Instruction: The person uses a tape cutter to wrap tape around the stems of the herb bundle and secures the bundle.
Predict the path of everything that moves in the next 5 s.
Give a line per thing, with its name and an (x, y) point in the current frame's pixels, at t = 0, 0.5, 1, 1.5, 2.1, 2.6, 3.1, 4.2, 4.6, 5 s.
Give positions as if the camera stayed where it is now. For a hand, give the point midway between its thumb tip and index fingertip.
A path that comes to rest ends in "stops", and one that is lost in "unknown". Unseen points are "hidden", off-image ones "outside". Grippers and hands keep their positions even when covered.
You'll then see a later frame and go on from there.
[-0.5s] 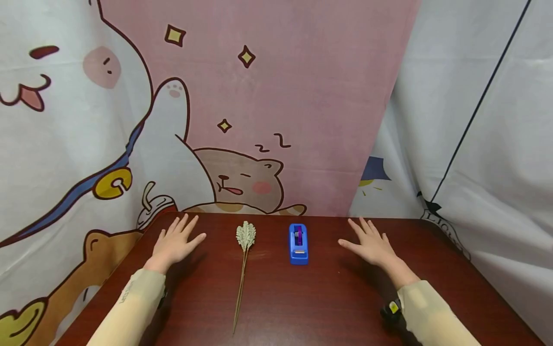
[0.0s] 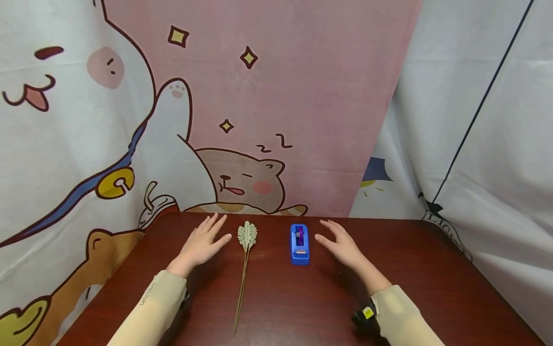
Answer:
right hand: (325, 229) (318, 233) (314, 246) (310, 250) (310, 249) (308, 249) (307, 250) (308, 250) (309, 254) (308, 258)

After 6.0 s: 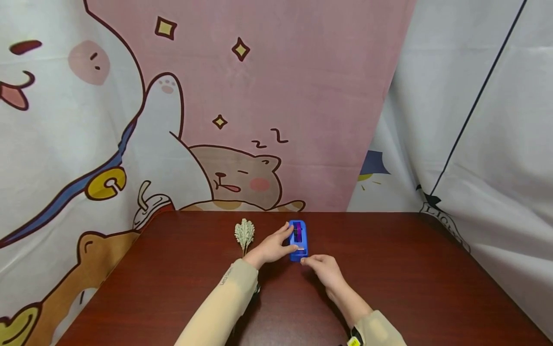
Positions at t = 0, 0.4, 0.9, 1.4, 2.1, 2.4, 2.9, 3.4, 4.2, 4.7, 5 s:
translucent purple tape strip: (301, 254) (301, 257) (301, 260) (302, 265) (302, 270) (302, 272) stops
right hand: (308, 264) (308, 270) (309, 277) (310, 285) (312, 294) (311, 297) (310, 303) stops

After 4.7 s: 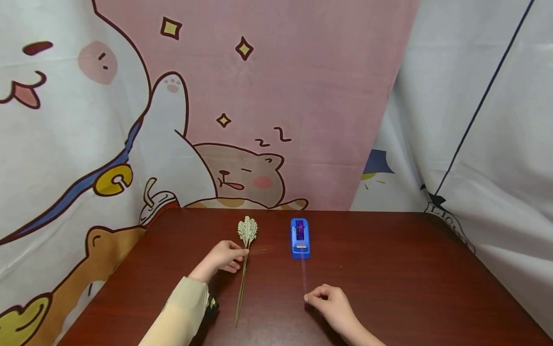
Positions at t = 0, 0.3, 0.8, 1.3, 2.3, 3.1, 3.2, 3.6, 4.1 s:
dried herb bundle with pale heads: (246, 256) (246, 256) (245, 256) (244, 256) (243, 256) (247, 232) (247, 228) (250, 214) (259, 225)
left hand: (250, 252) (253, 259) (253, 265) (253, 265) (253, 262) (257, 239) (258, 234) (257, 221) (257, 244)

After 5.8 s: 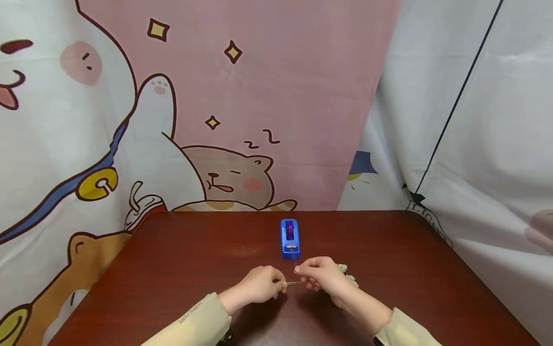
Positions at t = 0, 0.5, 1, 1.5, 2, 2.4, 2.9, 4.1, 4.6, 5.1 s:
dried herb bundle with pale heads: (302, 282) (312, 274) (311, 275) (311, 274) (310, 274) (311, 274) (311, 275) (312, 278) stops
left hand: (291, 292) (298, 283) (296, 284) (297, 282) (295, 281) (296, 282) stops
right hand: (302, 274) (303, 284) (302, 291) (301, 288) (297, 279) (298, 277) (299, 275) (299, 282) (313, 272) (313, 281)

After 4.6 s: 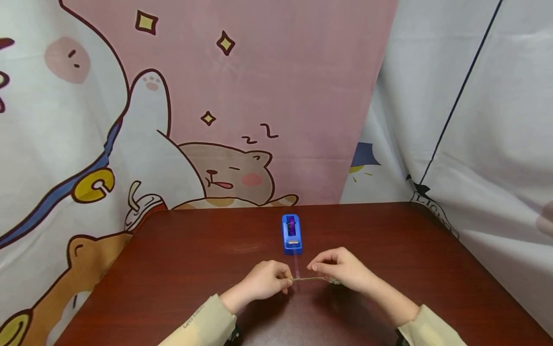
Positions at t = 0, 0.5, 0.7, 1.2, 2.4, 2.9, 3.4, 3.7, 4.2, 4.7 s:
left hand: (297, 285) (299, 283) (300, 283) (298, 283) (298, 281) (294, 279) (294, 281) (296, 278) (295, 275) (291, 275)
right hand: (315, 271) (315, 279) (314, 282) (315, 283) (311, 281) (310, 279) (310, 278) (311, 276) stops

